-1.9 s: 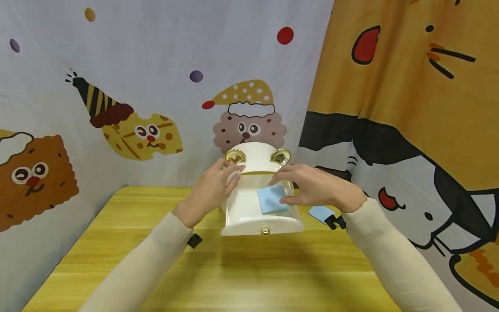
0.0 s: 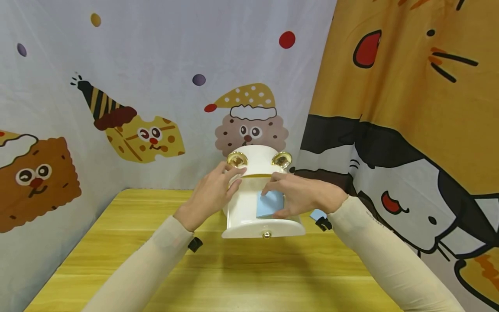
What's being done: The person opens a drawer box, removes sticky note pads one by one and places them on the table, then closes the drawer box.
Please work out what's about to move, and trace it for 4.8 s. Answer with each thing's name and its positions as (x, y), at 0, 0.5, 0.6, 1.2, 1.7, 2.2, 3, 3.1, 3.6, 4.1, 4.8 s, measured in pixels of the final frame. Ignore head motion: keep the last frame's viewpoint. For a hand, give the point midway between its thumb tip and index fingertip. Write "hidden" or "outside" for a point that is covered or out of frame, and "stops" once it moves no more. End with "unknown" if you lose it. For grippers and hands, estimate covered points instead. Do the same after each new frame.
blue sticky note pad: (270, 204) (270, 203) (270, 203) (269, 204) (268, 201) (266, 196) (263, 190) (264, 190) (270, 192) (281, 193) (295, 198)
right hand: (269, 208) (269, 208) (270, 208) (268, 208) (266, 204) (264, 200) (262, 196) (263, 196) (271, 198) (282, 200) (296, 205)

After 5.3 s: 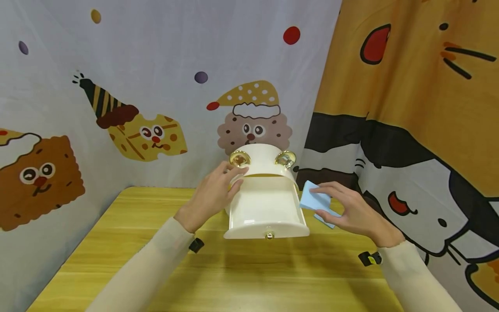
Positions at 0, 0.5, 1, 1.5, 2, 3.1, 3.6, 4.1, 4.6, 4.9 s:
blue sticky note pad: (315, 198) (327, 204) (335, 209) (341, 218) (347, 227) stops
right hand: (317, 204) (330, 208) (337, 213) (342, 220) (346, 230) (346, 232) (341, 227) (333, 218) (327, 214) (322, 213)

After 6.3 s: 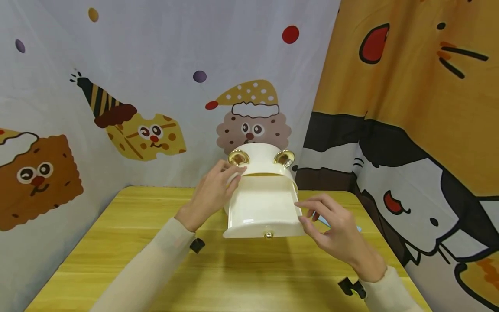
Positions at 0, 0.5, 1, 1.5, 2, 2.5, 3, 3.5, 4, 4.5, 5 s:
white arched drawer with gold knob: (265, 215) (265, 215) (265, 214) (265, 215) (265, 211) (264, 204) (263, 198) (262, 192) (262, 187) stops
right hand: (301, 213) (286, 230) (268, 241) (267, 242) (267, 232) (267, 222) (266, 212) (264, 204) (261, 198) (260, 194) (260, 200)

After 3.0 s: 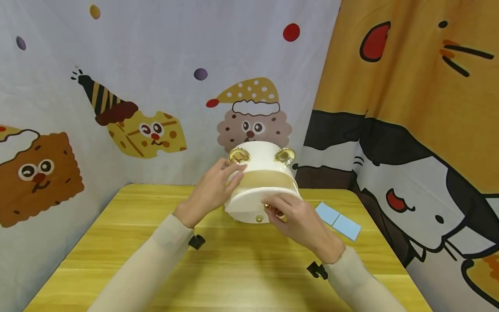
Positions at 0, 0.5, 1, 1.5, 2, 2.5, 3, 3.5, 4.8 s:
white arched drawer with gold knob: (264, 196) (262, 190) (262, 185) stops
right hand: (266, 210) (264, 202) (262, 196) (260, 192) (260, 198) (261, 203) (260, 206) stops

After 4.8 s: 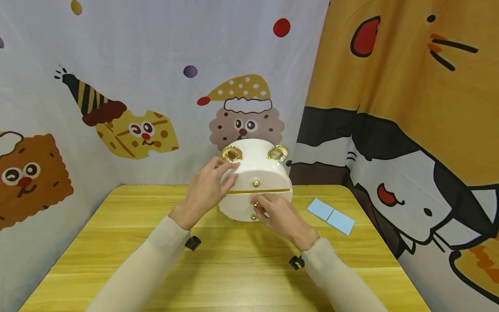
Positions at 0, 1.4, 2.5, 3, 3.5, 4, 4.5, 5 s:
white rectangular drawer with gold knob: (254, 203) (257, 209) (258, 214) (258, 217) (258, 219) (259, 223) stops
right hand: (255, 209) (256, 221) (258, 231) (259, 235) (259, 240) (262, 245) (264, 249) (264, 251)

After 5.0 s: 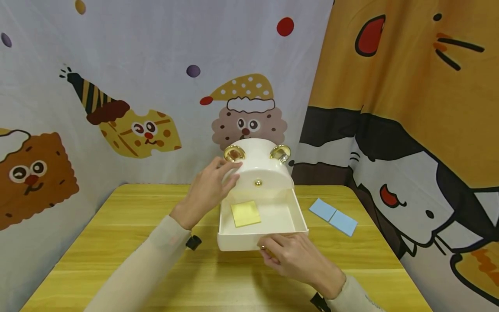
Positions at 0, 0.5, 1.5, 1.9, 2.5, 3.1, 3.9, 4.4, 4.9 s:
right hand: (265, 250) (263, 252) (262, 244) (262, 240) (262, 234) (262, 225) (257, 211) (251, 210) (245, 212)

